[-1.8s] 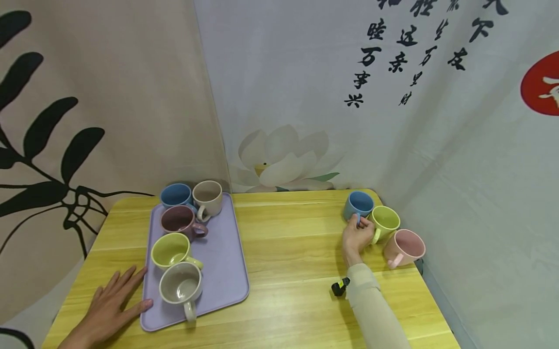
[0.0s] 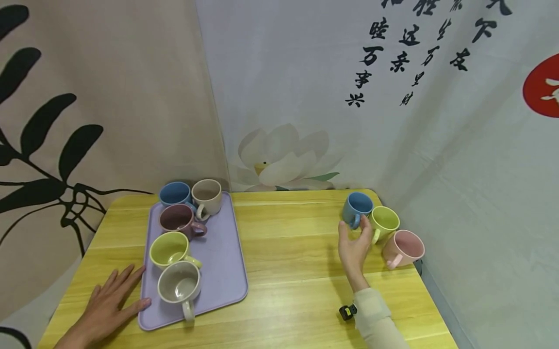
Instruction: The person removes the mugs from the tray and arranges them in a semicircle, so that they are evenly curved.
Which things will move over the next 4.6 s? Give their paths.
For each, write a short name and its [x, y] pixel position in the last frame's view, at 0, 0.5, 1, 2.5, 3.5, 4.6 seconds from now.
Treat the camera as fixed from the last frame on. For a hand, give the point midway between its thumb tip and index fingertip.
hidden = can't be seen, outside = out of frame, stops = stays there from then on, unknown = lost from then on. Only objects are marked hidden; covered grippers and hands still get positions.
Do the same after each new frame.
right hand: [347, 218] [318, 211] [261, 232] [188, 316] [190, 309] [204, 301]

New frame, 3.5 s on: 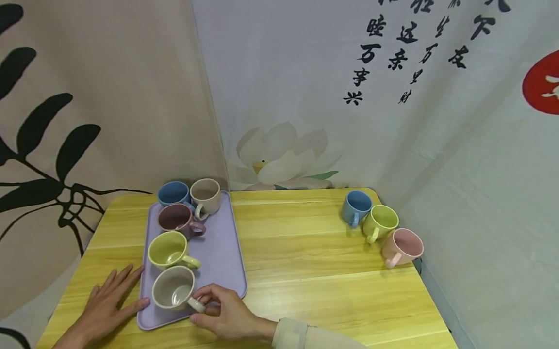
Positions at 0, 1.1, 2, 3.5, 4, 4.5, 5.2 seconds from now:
light gray mug: [175, 289] [181, 294] [239, 269] [311, 203] [322, 198] [328, 197] [331, 197]
right hand: [188, 308] [202, 301] [255, 278] [312, 217] [322, 210] [326, 207] [329, 207]

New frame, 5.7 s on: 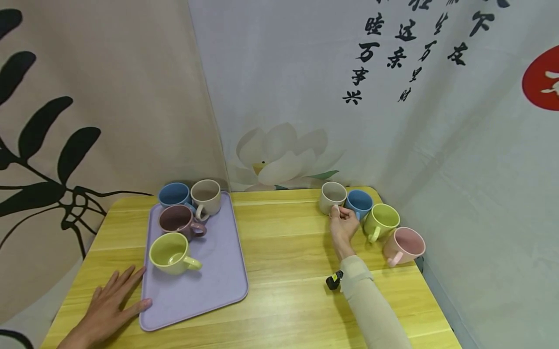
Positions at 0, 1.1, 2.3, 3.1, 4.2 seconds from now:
right hand: [331, 207] [328, 209] [286, 217] [230, 240] [185, 262]

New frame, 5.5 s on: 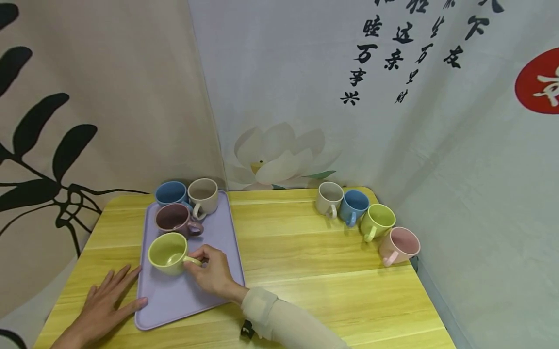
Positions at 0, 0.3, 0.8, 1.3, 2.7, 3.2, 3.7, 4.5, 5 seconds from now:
yellow-green mug: [169, 254] [173, 258] [191, 254] [220, 243] [288, 199] [299, 196] [302, 195] stops
right hand: [182, 261] [188, 264] [206, 262] [231, 252] [292, 212] [301, 207] [304, 204] stops

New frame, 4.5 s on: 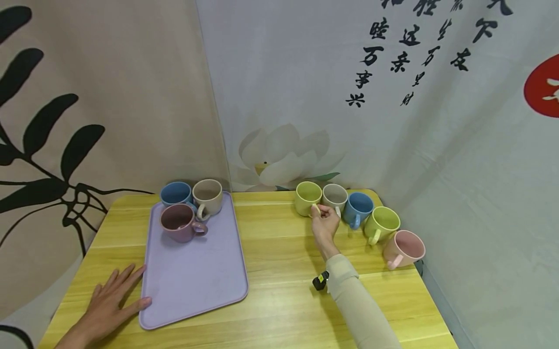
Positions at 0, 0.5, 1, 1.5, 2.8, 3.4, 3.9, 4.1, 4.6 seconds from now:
right hand: [309, 206] [310, 207] [310, 208] [309, 210] [289, 213] [260, 217] [239, 217] [232, 216] [214, 221]

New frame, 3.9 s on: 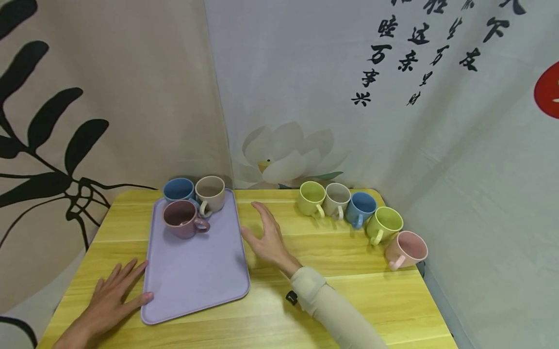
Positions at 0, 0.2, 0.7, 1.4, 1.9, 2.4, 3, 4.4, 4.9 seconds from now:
dark purple mug: [181, 219] [181, 219] [181, 219] [181, 219] [181, 220] [184, 224] [196, 233] [262, 204] [273, 199]
right hand: [242, 214] [235, 213] [217, 218] [198, 226] [192, 226] [194, 233] [209, 239] [269, 216] [279, 211]

